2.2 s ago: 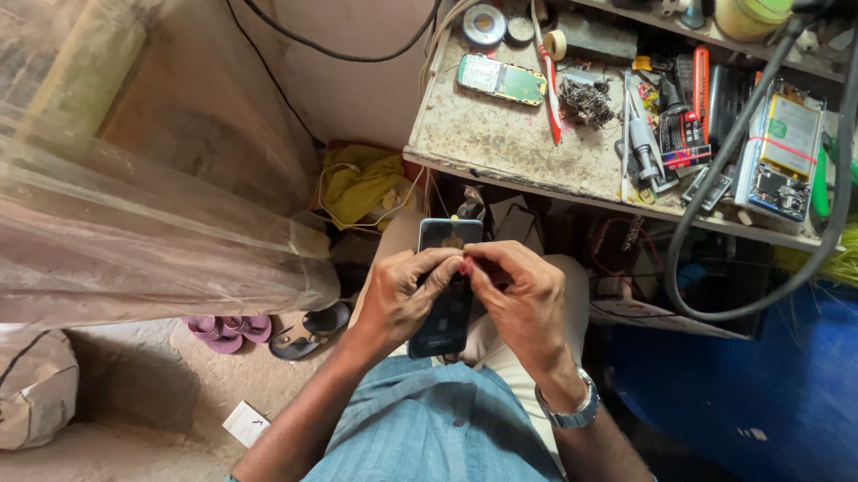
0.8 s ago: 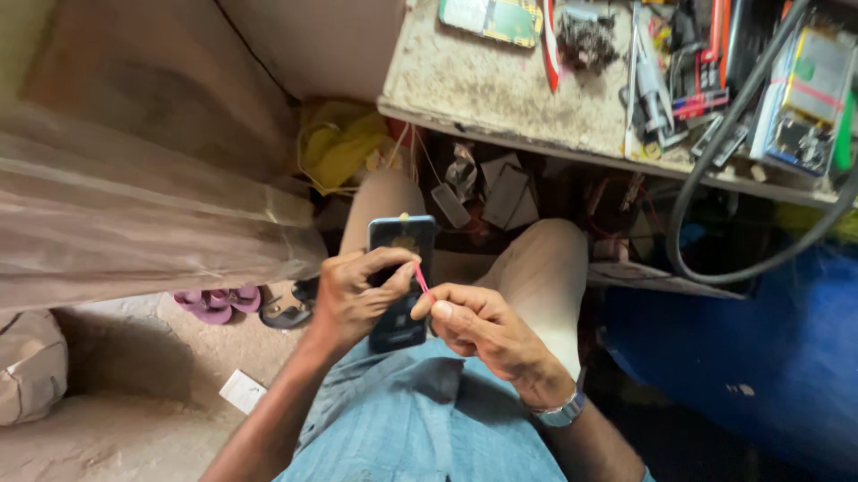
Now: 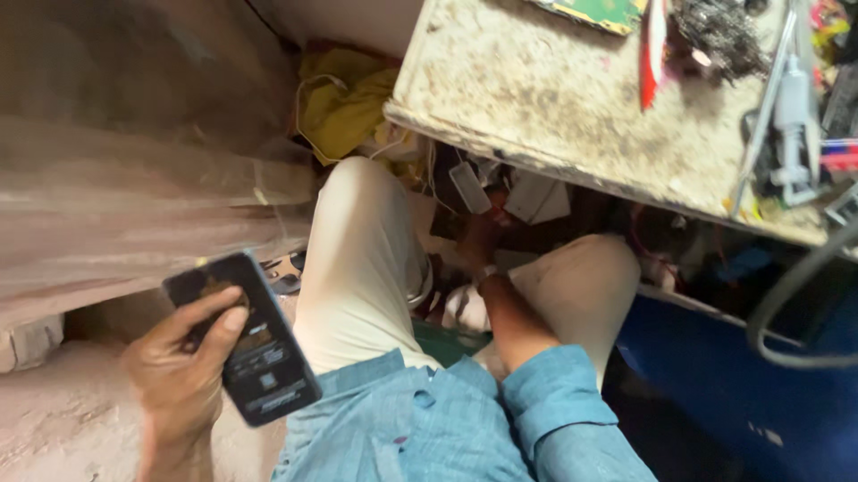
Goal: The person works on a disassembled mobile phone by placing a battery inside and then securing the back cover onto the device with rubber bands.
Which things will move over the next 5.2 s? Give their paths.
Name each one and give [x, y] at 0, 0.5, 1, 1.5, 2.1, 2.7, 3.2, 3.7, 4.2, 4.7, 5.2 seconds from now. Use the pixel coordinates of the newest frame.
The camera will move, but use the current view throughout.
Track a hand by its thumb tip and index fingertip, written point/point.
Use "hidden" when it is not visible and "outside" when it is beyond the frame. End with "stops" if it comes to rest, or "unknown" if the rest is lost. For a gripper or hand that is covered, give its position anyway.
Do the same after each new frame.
smartphone with black screen and blue back: [244, 340] [243, 334] [418, 311] [429, 323] [482, 192] [483, 273] [473, 376] [473, 374] [478, 427] [470, 403] [397, 335]
pink-red rubber band: hidden hidden [516, 262] [558, 294] [714, 113] [615, 269] [663, 339] [535, 371] [516, 414] [489, 324] [416, 368]
yellow rubber band: hidden hidden [483, 264] [459, 290] [527, 165] [562, 267] [674, 329] [542, 364] [514, 406] [489, 324] [419, 370]
yellow rubber band: hidden hidden [488, 291] [528, 385] [696, 291] stops
left hand: [237, 313]/[226, 292] [238, 312]/[231, 293] [432, 299]/[434, 274] [443, 298]/[448, 281] [534, 144]/[530, 114] [518, 238]/[517, 218] [492, 364]/[508, 312] [479, 393]/[462, 352] [472, 455]/[455, 410] [454, 403]/[434, 356] [318, 342]/[327, 303]
right hand: [457, 225]/[463, 231] [463, 222]/[469, 226] [503, 272]/[497, 270] [534, 305]/[526, 298] [663, 138]/[673, 110] [634, 308]/[598, 310] [632, 357]/[638, 278] [508, 406]/[529, 371] [472, 459]/[506, 400] [457, 371]/[451, 356] [486, 391]/[460, 344]

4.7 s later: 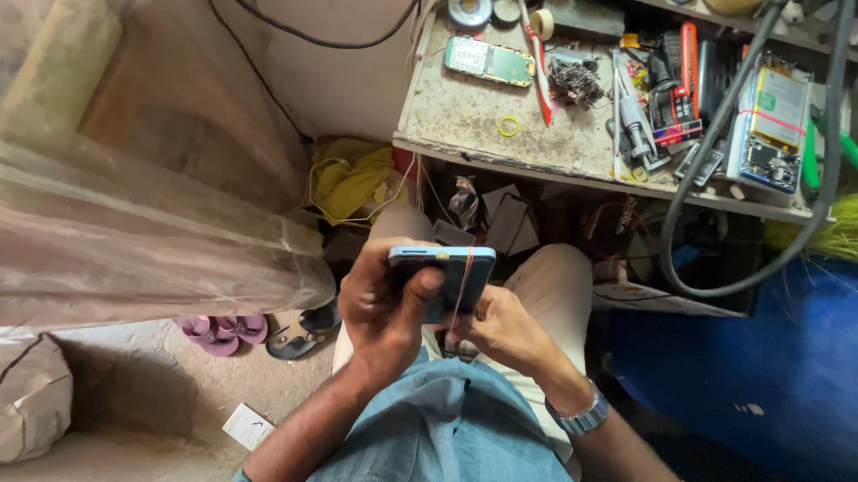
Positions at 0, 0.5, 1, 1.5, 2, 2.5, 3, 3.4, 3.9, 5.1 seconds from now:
smartphone with black screen and blue back: [445, 281] [395, 253] [436, 350] [297, 320] [292, 342] [267, 376] [280, 372] [280, 373] [282, 366] [468, 331]
pink-red rubber band: [464, 285] [408, 246] [332, 280] [276, 305] [275, 336] [250, 374] [265, 371] [264, 371] [265, 362] [454, 304]
yellow rubber band: [464, 285] [409, 248] [333, 282] [276, 307] [275, 338] [250, 376] [265, 373] [265, 373] [265, 364] [455, 304]
yellow rubber band: [509, 126] [509, 126] [509, 126] [501, 135] hidden hidden hidden hidden hidden [503, 337]
left hand: [435, 278]/[419, 255] [352, 222]/[354, 211] [426, 361]/[432, 335] [282, 307]/[291, 291] [279, 329]/[283, 313] [252, 362]/[256, 354] [265, 358]/[270, 353] [265, 359]/[269, 350] [270, 351]/[274, 340] [478, 318]/[480, 318]
right hand: [444, 321]/[439, 320] [462, 309]/[441, 288] [458, 348]/[455, 335] [510, 132]/[523, 132] [444, 258]/[442, 255] [435, 271]/[435, 268] [442, 248]/[440, 240] [436, 243]/[432, 232] [445, 249]/[448, 242] [503, 318]/[489, 307]

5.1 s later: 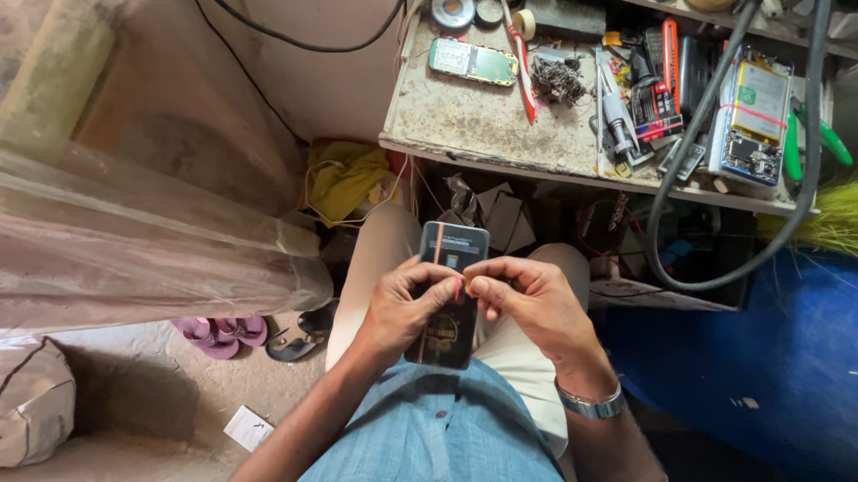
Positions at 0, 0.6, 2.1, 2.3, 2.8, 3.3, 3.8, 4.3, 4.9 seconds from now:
smartphone with black screen and blue back: [446, 297] [440, 291] [436, 285] [437, 286] [445, 299] [450, 313] [465, 316] [452, 294] [409, 275]
pink-red rubber band: [433, 272] [427, 262] [423, 259] [424, 260] [431, 274] [437, 302] [446, 311] [427, 270] [382, 279]
yellow rubber band: [434, 272] [428, 262] [423, 259] [424, 260] [431, 274] [437, 302] hidden hidden hidden
yellow rubber band: [465, 285] [460, 281] [449, 294] [456, 289] [520, 285] [496, 288] [485, 313] [466, 300] [427, 273]
pink-red rubber band: [460, 288] [460, 281] [449, 290] [455, 287] [520, 282] [496, 286] [486, 310] [466, 300] [427, 273]
left hand: [455, 284]/[459, 285] [449, 282]/[457, 280] [444, 295]/[441, 291] [446, 297]/[441, 294] [456, 310]/[454, 303] [458, 326]/[435, 253] [479, 323]/[470, 300] [459, 271]/[449, 258] [383, 227]/[385, 219]
right hand: [480, 284]/[467, 275] [468, 281]/[467, 261] [461, 294]/[457, 295] [478, 291]/[472, 292] [532, 299]/[503, 281] [486, 300]/[489, 277] [468, 339]/[491, 305] [443, 332]/[442, 332] [500, 309]/[476, 297]

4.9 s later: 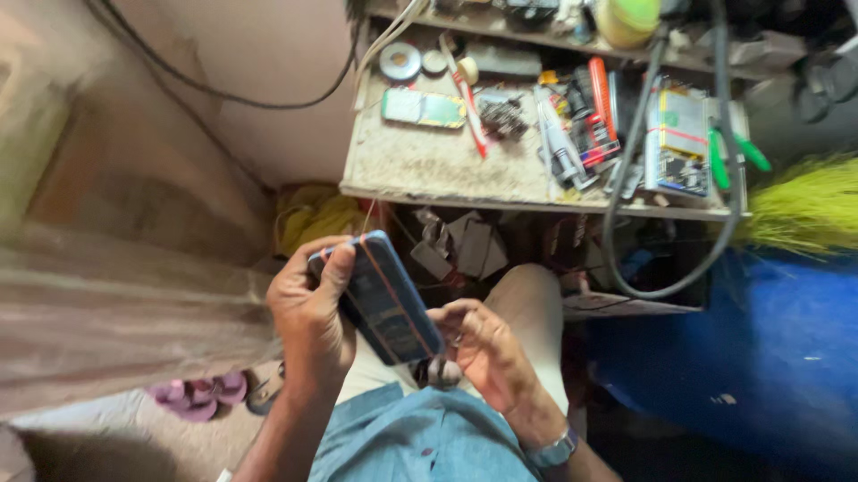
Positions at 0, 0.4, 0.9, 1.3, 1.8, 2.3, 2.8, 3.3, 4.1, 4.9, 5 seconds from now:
smartphone with black screen and blue back: [378, 299] [396, 285] [357, 315] [365, 314] [423, 275] [424, 313] [446, 317] [448, 318] [411, 309] [435, 326] [443, 330]
pink-red rubber band: [351, 305] [374, 286] [339, 310] [347, 309] [408, 265] [407, 310] [421, 309] [435, 309] [389, 297] [431, 321] [431, 332]
yellow rubber band: hidden [374, 286] [339, 310] [347, 309] [408, 265] [407, 310] hidden hidden [389, 297] hidden hidden
yellow rubber band: [395, 295] [416, 280] [377, 310] [385, 311] [441, 278] [442, 317] [448, 326] [455, 334] [428, 315] hidden hidden
pink-red rubber band: [395, 295] [416, 280] [377, 310] [385, 311] [441, 278] [442, 317] [448, 326] [455, 334] [428, 315] [472, 308] [441, 340]
yellow rubber band: hidden hidden hidden [572, 75] [442, 258] [461, 294] [453, 277] [447, 314] [480, 314] [494, 309] [498, 285]
left hand: [347, 254]/[350, 245] [405, 284]/[399, 256] [365, 304]/[356, 279] [372, 302]/[319, 242] [437, 265]/[443, 252] [428, 294]/[438, 293] [431, 343]/[428, 245] [439, 326]/[445, 305] [415, 325]/[433, 317] [426, 354]/[441, 321] [412, 354]/[439, 311]
right hand: [473, 321]/[449, 312] [458, 301]/[444, 290] [578, 83]/[577, 81] [581, 76]/[581, 69] [456, 266]/[456, 256] [501, 291]/[488, 303] [454, 338]/[455, 286] [465, 334]/[457, 329] [577, 296]/[576, 315] [565, 287]/[525, 286] [532, 312]/[484, 276]

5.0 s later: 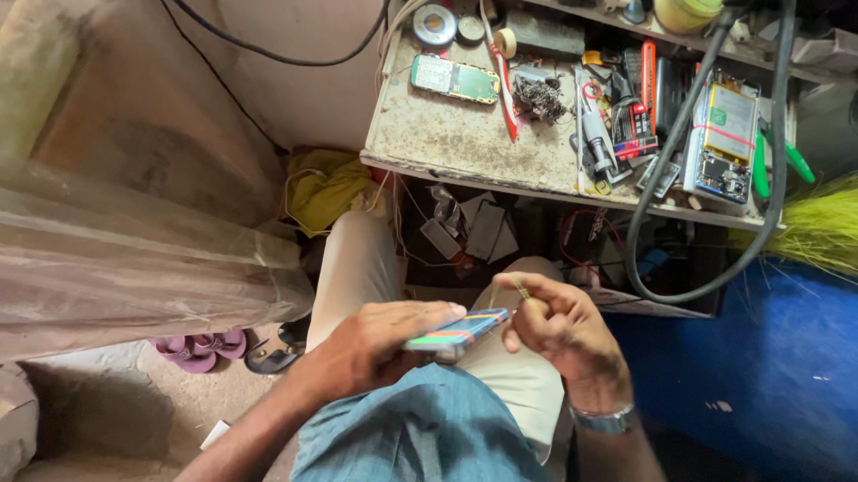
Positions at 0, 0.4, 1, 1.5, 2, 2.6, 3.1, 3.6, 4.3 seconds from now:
smartphone with black screen and blue back: [456, 332] [463, 306] [449, 292] [480, 276] [482, 275] [448, 290] [390, 300] [415, 288] [442, 309]
pink-red rubber band: [444, 333] [468, 292] [428, 281] [470, 276] [469, 273] [429, 280] [370, 295] [396, 278] [444, 278]
yellow rubber band: hidden hidden [428, 281] [470, 276] [469, 273] [429, 280] [370, 295] [396, 278] hidden
yellow rubber band: hidden hidden [466, 296] [502, 277] [503, 275] [469, 292] [410, 298] [432, 287] hidden
pink-red rubber band: [453, 343] [480, 312] [466, 296] [502, 277] [503, 275] [469, 292] [410, 298] [432, 287] [457, 311]
yellow rubber band: [516, 293] [469, 300] [449, 276] [479, 255] [479, 270] [447, 286] [401, 299] [415, 290] [449, 322]
pink-red rubber band: [591, 91] [591, 91] [591, 91] [591, 91] [591, 91] [591, 91] [583, 102] [575, 112] [483, 307]
left hand: [422, 353]/[455, 313] [439, 328]/[456, 286] [457, 287]/[449, 260] [487, 301]/[445, 237] [484, 296]/[450, 267] [445, 285]/[440, 254] [381, 296]/[388, 266] [411, 286]/[403, 231] [445, 312]/[457, 275]
right hand: [550, 325]/[503, 282] [463, 338]/[468, 310] [486, 302]/[492, 284] [513, 269]/[511, 257] [521, 270]/[517, 268] [489, 283]/[490, 277] [587, 93]/[601, 86] [581, 109]/[589, 124] [498, 322]/[479, 309]

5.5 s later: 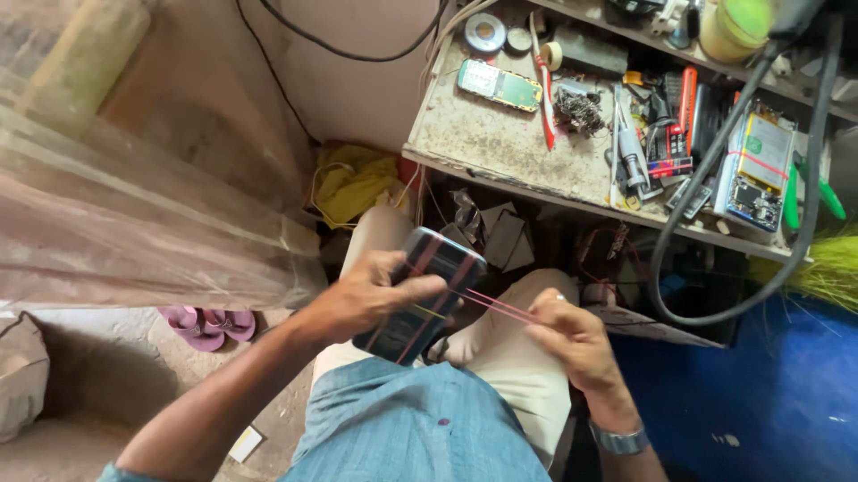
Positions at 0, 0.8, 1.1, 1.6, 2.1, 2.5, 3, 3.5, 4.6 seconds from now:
smartphone with black screen and blue back: [421, 295] [449, 311] [470, 308] [448, 303] [455, 309] [462, 277] [506, 260] stops
pink-red rubber band: [406, 278] [439, 296] [461, 299] [449, 296] [438, 293] [444, 267] [500, 254] [496, 260] [496, 260]
yellow rubber band: hidden hidden hidden hidden [438, 293] [444, 267] [500, 254] [496, 260] [496, 260]
yellow rubber band: hidden hidden hidden hidden [474, 313] [483, 278] [525, 262] stops
pink-red rubber band: [436, 307] [462, 319] [503, 302] [488, 308] [474, 313] [483, 278] [525, 262] stops
yellow rubber band: [426, 311] [450, 331] [454, 327] [461, 322] [467, 316] [474, 280] [508, 260] [500, 272] [500, 289]
pink-red rubber band: [499, 307] [500, 319] [532, 296] [480, 296] [466, 270] [467, 240] [509, 221] stops
left hand: [433, 288]/[447, 287] [456, 314]/[470, 304] [464, 335]/[485, 309] [452, 319]/[467, 282] [468, 280]/[463, 262] [471, 246]/[457, 224] [508, 303]/[478, 248] [499, 307]/[471, 270] [499, 312]/[468, 293]
right hand: [521, 333]/[532, 335] [509, 340]/[523, 342] [579, 294]/[559, 301] [477, 325]/[483, 303] [501, 299]/[509, 275] [490, 293]/[507, 261] [546, 263]/[532, 261] [535, 265]/[533, 268] [543, 270]/[540, 283]

